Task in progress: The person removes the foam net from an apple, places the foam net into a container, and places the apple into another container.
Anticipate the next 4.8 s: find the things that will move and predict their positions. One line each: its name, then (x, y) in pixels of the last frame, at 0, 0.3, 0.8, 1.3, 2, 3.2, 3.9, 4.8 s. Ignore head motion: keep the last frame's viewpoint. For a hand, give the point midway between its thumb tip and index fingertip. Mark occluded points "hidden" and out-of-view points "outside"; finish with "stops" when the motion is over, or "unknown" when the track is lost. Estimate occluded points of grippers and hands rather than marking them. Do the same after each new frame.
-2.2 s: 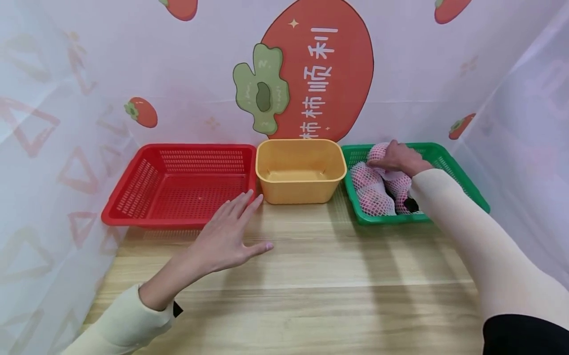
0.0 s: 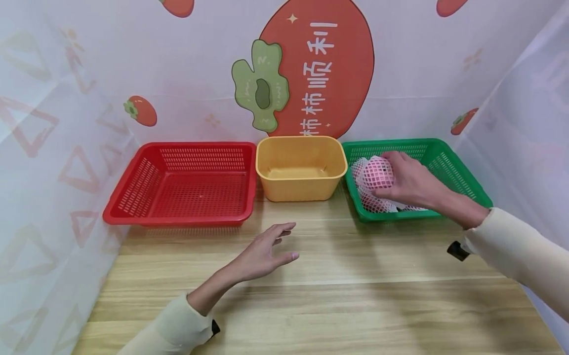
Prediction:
red apple: (380, 175) (374, 196) (368, 225) (359, 244) (349, 255) (337, 255) (333, 257) (321, 253)
white foam net: (378, 175) (372, 196) (366, 225) (357, 244) (348, 255) (341, 257) (339, 257) (334, 256)
left hand: (293, 240) (292, 237) (291, 235) (299, 237) (317, 252) (328, 257) (330, 259) (320, 256)
right hand: (373, 175) (368, 195) (361, 226) (352, 247) (343, 256) (332, 257) (328, 257) (327, 257)

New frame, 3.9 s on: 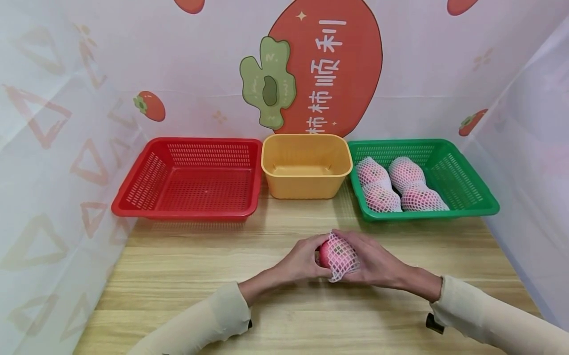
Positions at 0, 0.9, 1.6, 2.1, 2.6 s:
red apple: (336, 254) (325, 250) (302, 243) (277, 222) (247, 184)
white foam net: (342, 255) (338, 254) (340, 236) (342, 202) (332, 165)
left hand: (333, 257) (323, 253) (304, 243) (278, 221) (247, 182)
right hand: (332, 255) (330, 254) (343, 236) (342, 200) (332, 162)

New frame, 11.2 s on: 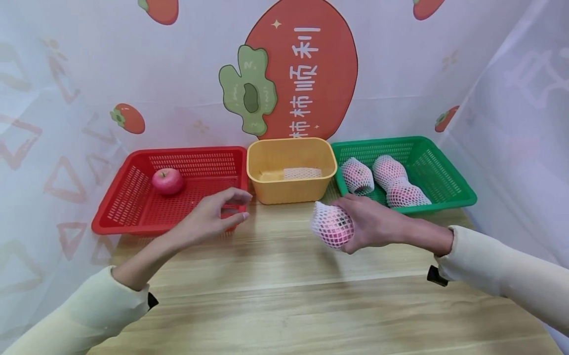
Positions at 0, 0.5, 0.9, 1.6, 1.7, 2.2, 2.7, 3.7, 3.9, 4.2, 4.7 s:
red apple: (335, 226) (323, 245) (319, 253) (317, 256) (317, 256) (314, 258) (312, 258) (307, 255) (306, 255) (304, 255) (301, 253)
white foam net: (333, 225) (320, 245) (317, 253) (315, 256) (315, 256) (312, 258) (311, 258) (310, 255) stops
left hand: (244, 209) (265, 236) (275, 247) (287, 256) (289, 256) (294, 256) (298, 261) stops
right hand: (330, 230) (320, 249) (318, 255) (316, 260) (316, 260) (312, 263) (311, 262) (307, 255) (308, 256) (311, 254) (314, 247)

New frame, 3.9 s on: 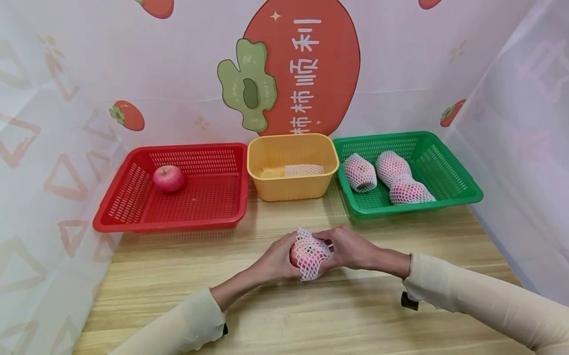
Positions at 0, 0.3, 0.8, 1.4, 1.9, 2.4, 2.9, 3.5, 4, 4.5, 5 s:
red apple: (307, 253) (304, 253) (302, 251) (293, 253) (285, 248) (274, 232) (255, 206) (226, 179) (210, 166) (203, 165) (199, 166)
white foam net: (311, 253) (311, 253) (309, 250) (318, 229) (320, 193) (312, 156) (308, 151) (305, 160) (304, 163) stops
left hand: (302, 259) (302, 259) (301, 257) (296, 254) (288, 249) (277, 233) (257, 204) (227, 176) (210, 162) (202, 163) (198, 164)
right hand: (309, 254) (311, 252) (315, 245) (326, 220) (326, 186) (318, 150) (312, 143) (306, 153) (307, 159) (316, 151) (340, 148)

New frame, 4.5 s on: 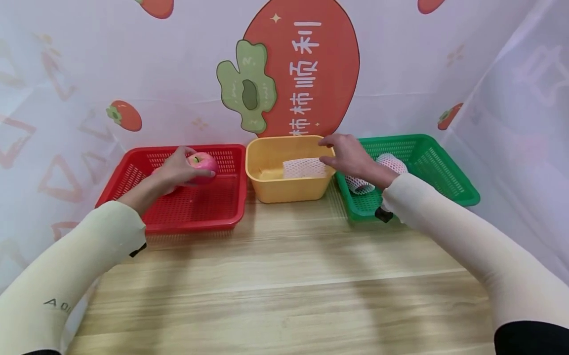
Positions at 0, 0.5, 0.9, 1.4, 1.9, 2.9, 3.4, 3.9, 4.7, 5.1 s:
red apple: (201, 167) (197, 167) (197, 170) (197, 176) stops
red apple: (359, 179) (359, 179) (359, 179) (357, 174) (356, 173) (356, 163) (362, 160) (367, 158) (354, 179) (347, 189)
white foam net: (359, 181) (359, 181) (359, 181) (356, 174) (356, 174) (355, 165) (362, 160) (366, 159) (352, 179) (344, 189)
left hand: (200, 164) (196, 165) (195, 166) (195, 170) (195, 173) (196, 179) (193, 172) (185, 165) (192, 167) (205, 178)
right hand: (315, 153) (339, 150) (351, 157) (353, 175) (348, 175) (353, 166) (361, 163) (366, 161) (350, 181) (345, 192)

